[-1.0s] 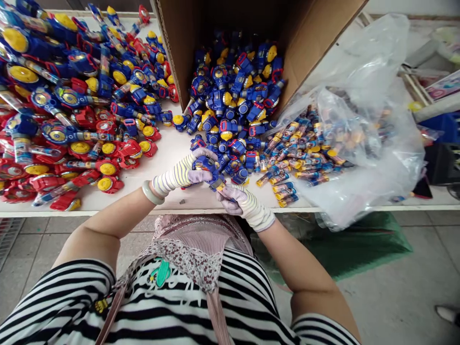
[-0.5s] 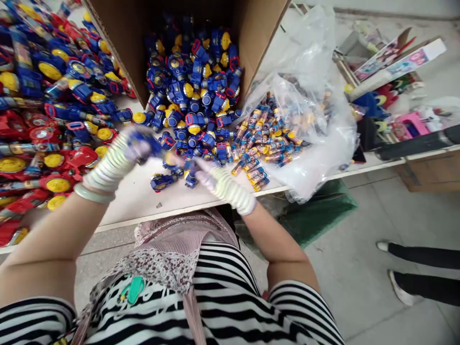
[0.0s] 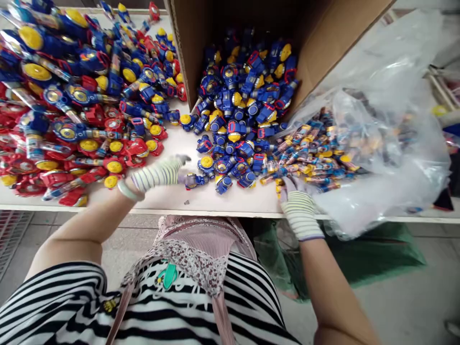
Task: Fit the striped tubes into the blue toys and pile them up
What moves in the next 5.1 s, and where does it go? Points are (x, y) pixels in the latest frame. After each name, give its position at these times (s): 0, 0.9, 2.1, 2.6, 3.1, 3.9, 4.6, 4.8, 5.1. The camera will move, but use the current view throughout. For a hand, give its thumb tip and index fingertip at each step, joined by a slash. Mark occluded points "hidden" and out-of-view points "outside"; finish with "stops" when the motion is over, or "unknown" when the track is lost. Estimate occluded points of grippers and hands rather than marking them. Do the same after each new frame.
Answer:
blue toy: (194, 180) (210, 165) (213, 176) (194, 151) hidden hidden hidden hidden hidden
striped tube: (281, 190) (244, 180) (234, 204) (220, 175) hidden hidden hidden hidden hidden
blue toy: hidden hidden hidden hidden (208, 165) (199, 187) (203, 177) (207, 174) (206, 174)
striped tube: hidden hidden hidden hidden hidden (262, 196) (223, 200) (225, 193) (223, 205)
left hand: (200, 181)/(194, 167) (218, 165)/(221, 159) (216, 183)/(222, 169) (195, 146)/(197, 135) (177, 85)/(177, 83) (203, 190)/(202, 177) (211, 187)/(214, 165) (214, 182)/(214, 158) (211, 179)/(213, 154)
right hand: (284, 190)/(284, 179) (248, 185)/(243, 174) (232, 188)/(226, 207) (227, 179)/(223, 173) unknown

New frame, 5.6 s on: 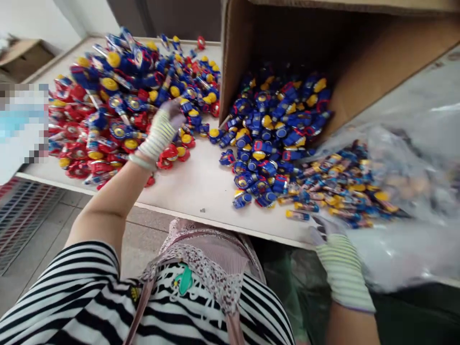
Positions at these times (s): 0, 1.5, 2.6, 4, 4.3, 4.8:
striped tube: (298, 216) (273, 216) hidden hidden hidden hidden
blue toy: hidden hidden (242, 206) (236, 195) (239, 200) (228, 194)
striped tube: hidden hidden hidden (253, 218) (253, 229) (246, 224)
left hand: (189, 119)/(187, 108) (246, 203)/(253, 191) unknown
right hand: (310, 226)/(309, 216) (253, 211)/(257, 209) (315, 211)/(312, 202) (247, 217)/(250, 211) (253, 213)/(238, 226) (249, 220)/(240, 218)

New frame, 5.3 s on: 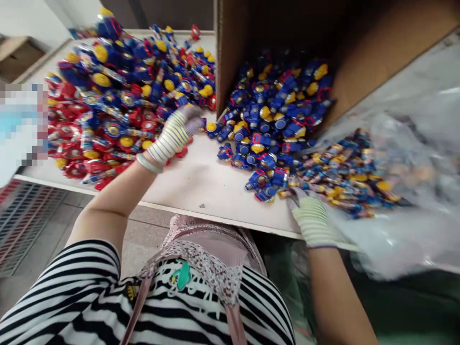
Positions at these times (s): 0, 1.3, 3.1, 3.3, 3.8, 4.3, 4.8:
striped tube: (287, 193) (250, 204) hidden hidden hidden hidden hidden
blue toy: hidden hidden (227, 155) (231, 161) (244, 180) (236, 177) (239, 186)
striped tube: hidden hidden hidden hidden (300, 205) (256, 197) (255, 211)
left hand: (204, 117)/(205, 119) (243, 185)/(240, 170) (224, 152)/(224, 137) (238, 176)/(240, 160) (245, 188)/(244, 170) (244, 188)/(240, 166) (247, 200)/(246, 178)
right hand: (291, 198)/(294, 190) (244, 204)/(245, 196) (301, 198)/(299, 190) (313, 197)/(310, 187) (292, 202)/(296, 198) (248, 198)/(249, 189) (255, 196)/(240, 211)

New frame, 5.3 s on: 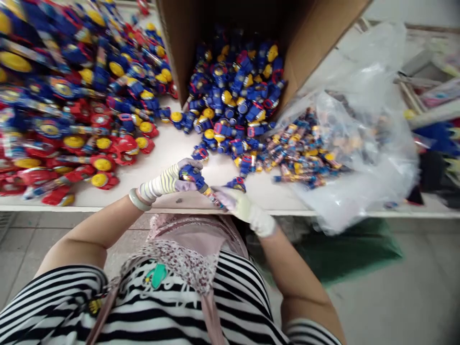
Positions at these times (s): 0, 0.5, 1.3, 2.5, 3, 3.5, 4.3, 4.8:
blue toy: (201, 153) (201, 153) (201, 168) (119, 114) hidden hidden hidden hidden
striped tube: hidden (280, 179) (225, 182) (153, 120) hidden hidden hidden hidden
blue toy: (236, 185) (236, 185) (236, 185) (236, 185) (236, 185) (221, 179) (212, 177) (204, 179)
striped tube: hidden hidden hidden hidden hidden (268, 167) (231, 194) (222, 201)
left hand: (199, 186)/(199, 166) (152, 100)/(149, 93) (200, 160)/(206, 155) (102, 92)/(115, 98) (225, 184)/(230, 172) (231, 180)/(228, 169) (221, 171)/(219, 172) (214, 180)/(215, 175)
right hand: (220, 196)/(214, 197) (275, 182)/(277, 177) (222, 184)/(222, 175) (223, 173)/(219, 166) (274, 179)/(272, 172) (265, 170)/(269, 162) (222, 193)/(225, 193) (213, 192)/(213, 203)

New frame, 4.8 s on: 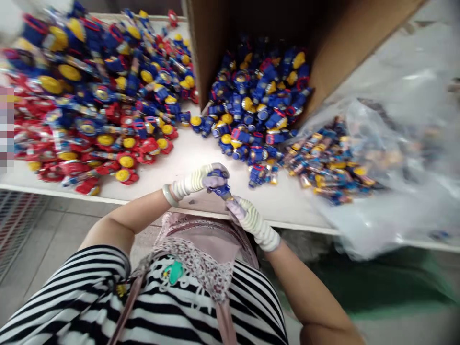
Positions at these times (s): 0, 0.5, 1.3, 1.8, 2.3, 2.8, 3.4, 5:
blue toy: hidden (259, 176) (231, 176) (230, 177) (211, 174) hidden hidden hidden
striped tube: hidden hidden (250, 193) (242, 202) (224, 203) hidden hidden hidden
left hand: (228, 185)/(229, 180) (135, 76)/(127, 63) (239, 163)/(237, 160) (237, 169)/(237, 165) (213, 160)/(216, 159) unknown
right hand: (225, 197)/(224, 209) (283, 183)/(281, 177) (247, 196)/(247, 187) (239, 191)/(227, 200) (225, 191)/(217, 198) (282, 167)/(278, 162) (268, 186)/(269, 180) (271, 178)/(284, 165)

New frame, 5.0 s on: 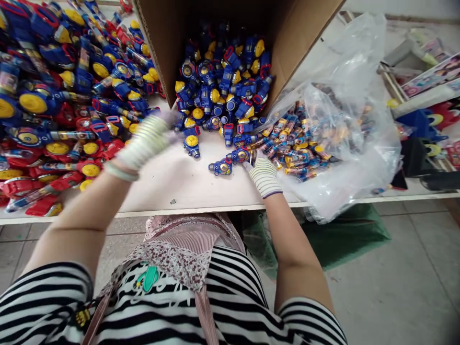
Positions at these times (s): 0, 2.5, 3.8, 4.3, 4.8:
blue toy: (192, 145) (192, 145) (203, 166) (191, 162) hidden
striped tube: hidden hidden (222, 181) (209, 188) hidden
right hand: (247, 163)/(257, 150) (231, 173)/(228, 171) (215, 176)/(213, 183) (210, 177)/(205, 182) (275, 155)/(282, 150)

